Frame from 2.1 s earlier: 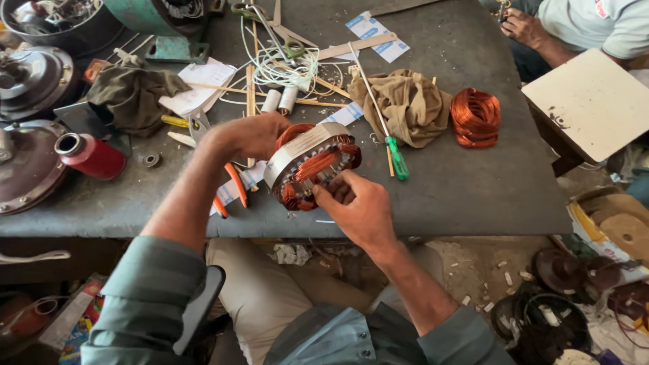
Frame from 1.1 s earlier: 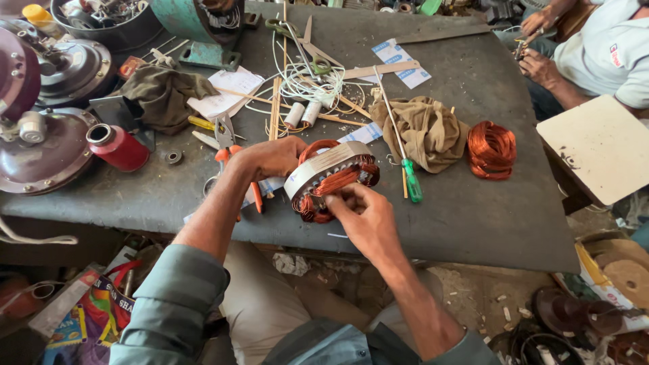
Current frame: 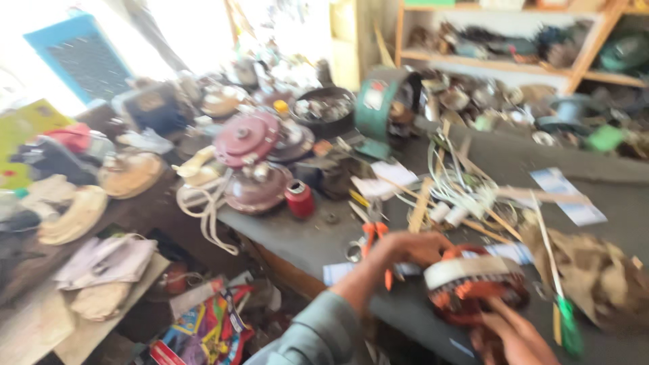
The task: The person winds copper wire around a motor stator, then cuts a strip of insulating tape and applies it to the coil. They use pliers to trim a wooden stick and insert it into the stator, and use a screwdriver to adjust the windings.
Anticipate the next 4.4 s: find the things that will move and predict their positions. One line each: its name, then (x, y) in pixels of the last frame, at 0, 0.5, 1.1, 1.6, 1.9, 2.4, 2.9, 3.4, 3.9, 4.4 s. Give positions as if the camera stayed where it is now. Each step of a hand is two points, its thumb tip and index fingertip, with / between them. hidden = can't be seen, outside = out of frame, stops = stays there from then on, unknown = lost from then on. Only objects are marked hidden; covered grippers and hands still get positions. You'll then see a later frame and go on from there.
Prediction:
motor stator with copper windings: (475, 285) (477, 285) (481, 289) (480, 299) (480, 297) (488, 302) stops
left hand: (448, 270)/(462, 265) (451, 277)/(460, 273) (456, 279)/(463, 274) (455, 281)/(463, 278) (463, 289)/(468, 286) (469, 289)/(477, 284) (470, 294)/(474, 290) (466, 290)/(465, 292) (468, 292)/(457, 293) (462, 291)/(462, 287)
right hand: (493, 312)/(490, 303) (440, 306)/(433, 263) (451, 311)/(445, 273) (484, 363)/(472, 335) (480, 357)/(483, 336) (482, 359)/(488, 330) (485, 350)/(492, 327) (481, 356)/(482, 340) (484, 358)/(478, 342) (478, 358)/(477, 341)

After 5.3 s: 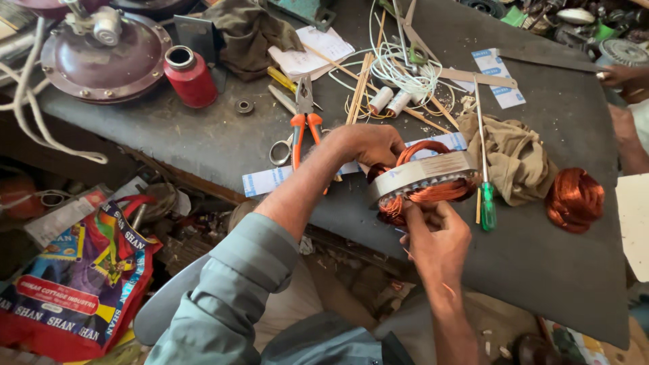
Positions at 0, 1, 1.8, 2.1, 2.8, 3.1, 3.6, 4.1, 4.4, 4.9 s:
motor stator with copper windings: (424, 181) (446, 204) (442, 202) (442, 193) (425, 193) (423, 198) (430, 199) stops
left hand: (396, 173)/(402, 176) (408, 182)/(405, 176) (409, 179)/(405, 176) (414, 180)/(423, 177) (396, 189)/(398, 187) (394, 194)/(400, 189) (407, 189)/(413, 185) (405, 197)/(406, 193) (392, 190)/(387, 187) (403, 192)/(403, 187)
right hand: (408, 201)/(409, 210) (433, 220)/(436, 219) (430, 212)/(431, 197) (435, 215)/(437, 210) (432, 224)/(432, 213) (427, 228)/(428, 218) (439, 222)/(431, 212) (432, 233)/(422, 209) (428, 220)/(434, 217) (435, 235)/(425, 227)

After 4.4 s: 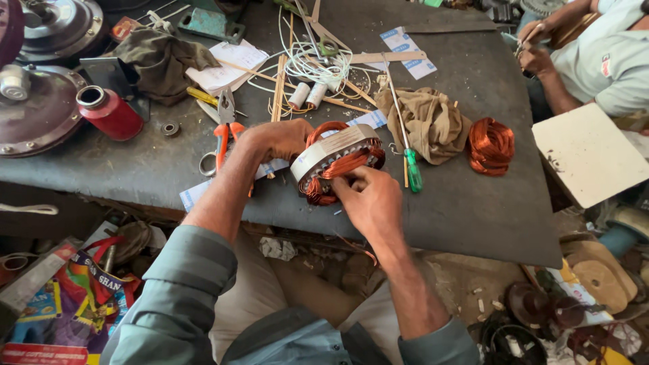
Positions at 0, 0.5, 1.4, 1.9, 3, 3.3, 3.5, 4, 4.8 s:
left hand: (313, 164)/(310, 163) (319, 163)/(321, 159) (314, 166)/(316, 164) (311, 167)/(312, 163) (320, 162)/(319, 158) (324, 159)/(327, 158) (306, 162)/(307, 158) (314, 164)/(320, 160) (328, 157)/(321, 157)
right hand: (334, 180)/(342, 177) (341, 191)/(334, 187) (345, 189)/(336, 192) (351, 186)/(336, 183) (339, 217)/(341, 183) (342, 199)/(344, 187) (342, 199)/(342, 193) (341, 195)/(341, 185) (342, 192)/(338, 195)

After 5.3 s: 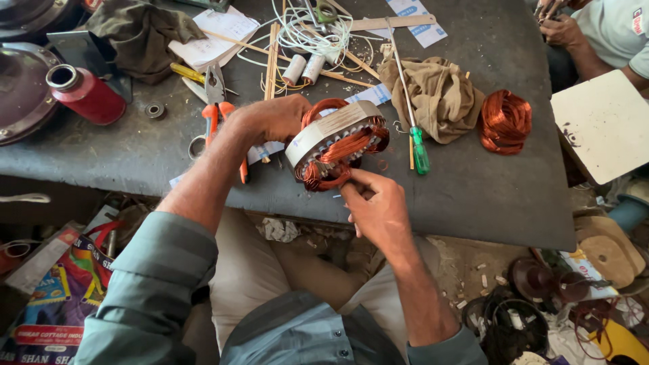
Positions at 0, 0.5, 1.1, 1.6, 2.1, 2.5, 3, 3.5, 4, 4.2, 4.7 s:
motor stator with copper windings: (337, 143) (324, 150) (326, 147) (332, 149) (333, 149) (332, 148) (330, 151) (327, 148) (334, 146) (326, 147) (332, 147)
left hand: (316, 144)/(307, 143) (319, 147)/(333, 126) (319, 150)/(341, 120) (314, 157)/(331, 143) (323, 142)/(326, 146) (319, 149)/(322, 150) (319, 152)/(339, 131) (316, 147)/(325, 134) (321, 135)/(319, 135) (313, 144)/(314, 141) (314, 146)/(313, 145)
right hand: (342, 183)/(337, 176) (338, 208)/(340, 182) (351, 179)/(337, 169) (334, 173)/(340, 170) (333, 168)/(339, 169) (336, 171)/(337, 169) (341, 169)/(336, 165) (344, 195)/(335, 173) (341, 188)/(343, 167) (336, 193)/(337, 174) (338, 195)/(336, 166)

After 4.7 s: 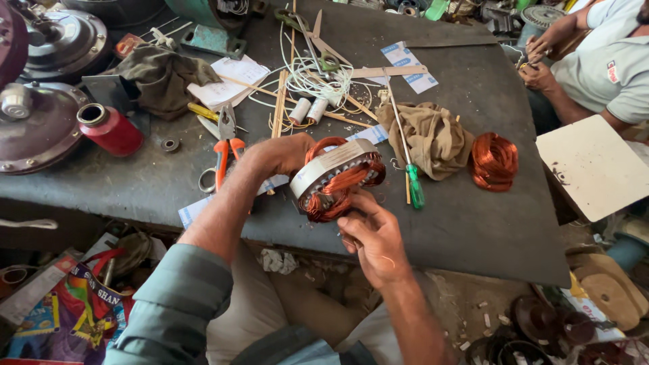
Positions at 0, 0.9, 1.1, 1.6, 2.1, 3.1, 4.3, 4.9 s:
right hand: (342, 224)/(341, 196) (342, 215)/(340, 199) (341, 214)/(337, 196) (349, 214)/(339, 206) (352, 218)/(343, 209) (347, 208)/(336, 191) (344, 204)/(347, 201) (342, 202)/(346, 201)

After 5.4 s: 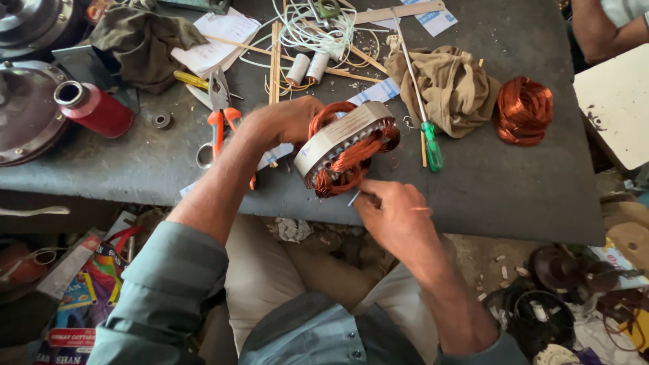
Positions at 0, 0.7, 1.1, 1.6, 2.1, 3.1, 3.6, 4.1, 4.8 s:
left hand: (331, 142)/(334, 137) (338, 136)/(348, 125) (332, 145)/(340, 130) (328, 140)/(326, 146) (323, 145)/(322, 147) (324, 147)/(332, 147) (322, 146)/(326, 147) (322, 147)/(323, 148) (320, 147)/(319, 147)
right hand: (357, 189)/(354, 181) (348, 170)/(355, 169) (348, 170)/(353, 169) (349, 171)/(351, 168) (347, 171)/(347, 166) (354, 186)/(343, 179) (339, 201)/(338, 176) (343, 196)/(344, 180) (356, 180)/(352, 172)

